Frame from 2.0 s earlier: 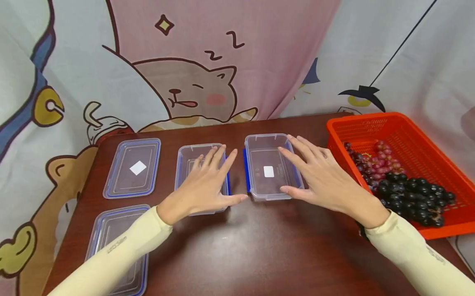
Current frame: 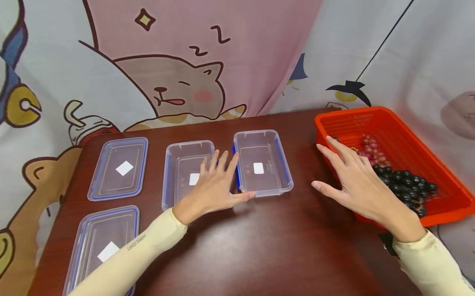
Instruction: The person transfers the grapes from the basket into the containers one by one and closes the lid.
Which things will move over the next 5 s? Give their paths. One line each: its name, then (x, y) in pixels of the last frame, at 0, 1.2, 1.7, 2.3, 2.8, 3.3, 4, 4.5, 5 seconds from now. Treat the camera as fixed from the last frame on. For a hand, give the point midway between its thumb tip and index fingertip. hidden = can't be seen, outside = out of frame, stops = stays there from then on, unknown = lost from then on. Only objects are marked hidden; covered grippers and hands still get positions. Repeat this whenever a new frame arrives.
large bunch of black grapes: (405, 186) (405, 186) (405, 186) (405, 186) (405, 186) (405, 186) (385, 183) (375, 182) (382, 178)
right hand: (321, 166) (351, 159) (360, 161) (369, 161) (382, 168) (389, 174) unknown

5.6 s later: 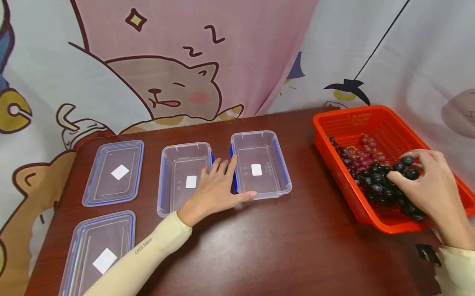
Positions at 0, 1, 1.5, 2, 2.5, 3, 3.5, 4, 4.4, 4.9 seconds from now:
large bunch of black grapes: (389, 180) (383, 187) (373, 193) hidden hidden hidden (272, 200) (270, 183) (263, 177) (254, 173)
right hand: (405, 166) (413, 153) (410, 146) (395, 141) (381, 143) (356, 146) (330, 143) (311, 139) (297, 138) (287, 137)

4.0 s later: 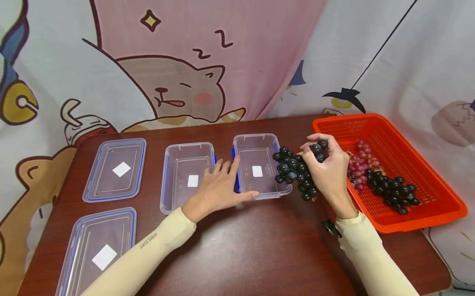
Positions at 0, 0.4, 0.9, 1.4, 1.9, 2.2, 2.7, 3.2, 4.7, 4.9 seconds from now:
large bunch of black grapes: (298, 169) (286, 166) (276, 163) (270, 165) (264, 168) (261, 171) (259, 173) (261, 174) (255, 172) (255, 172)
right hand: (312, 142) (300, 140) (290, 139) (282, 141) (275, 147) (269, 154) (264, 164) (270, 166) (260, 171) (259, 171)

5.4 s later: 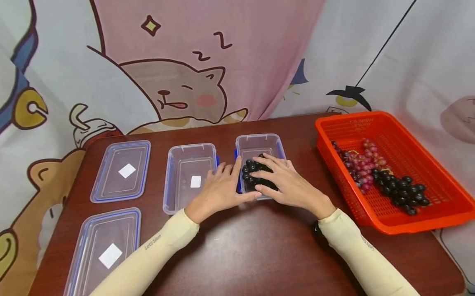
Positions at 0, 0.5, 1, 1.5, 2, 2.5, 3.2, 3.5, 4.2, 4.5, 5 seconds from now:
right hand: (259, 182) (261, 185) (261, 174) (260, 169) (259, 176) (259, 178) (265, 175) (271, 177) (292, 176) (304, 174) (317, 173)

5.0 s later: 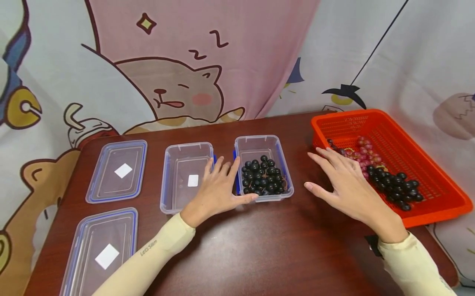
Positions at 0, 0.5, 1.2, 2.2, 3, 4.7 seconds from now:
right hand: (313, 171) (329, 164) (355, 155) (379, 158) (385, 166) (398, 184)

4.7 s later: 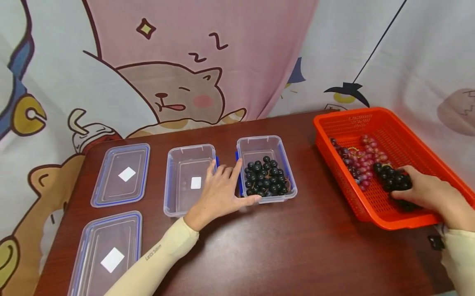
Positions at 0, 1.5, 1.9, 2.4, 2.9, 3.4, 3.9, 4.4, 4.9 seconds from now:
tapered bunch of black grapes: (396, 183) (376, 163) (354, 161) (323, 160) (317, 160) (296, 168) (283, 163) (268, 156) (260, 152)
right hand: (403, 183) (384, 158) (374, 153) (351, 150) (345, 149) (326, 154) (308, 152) (291, 149) (277, 146)

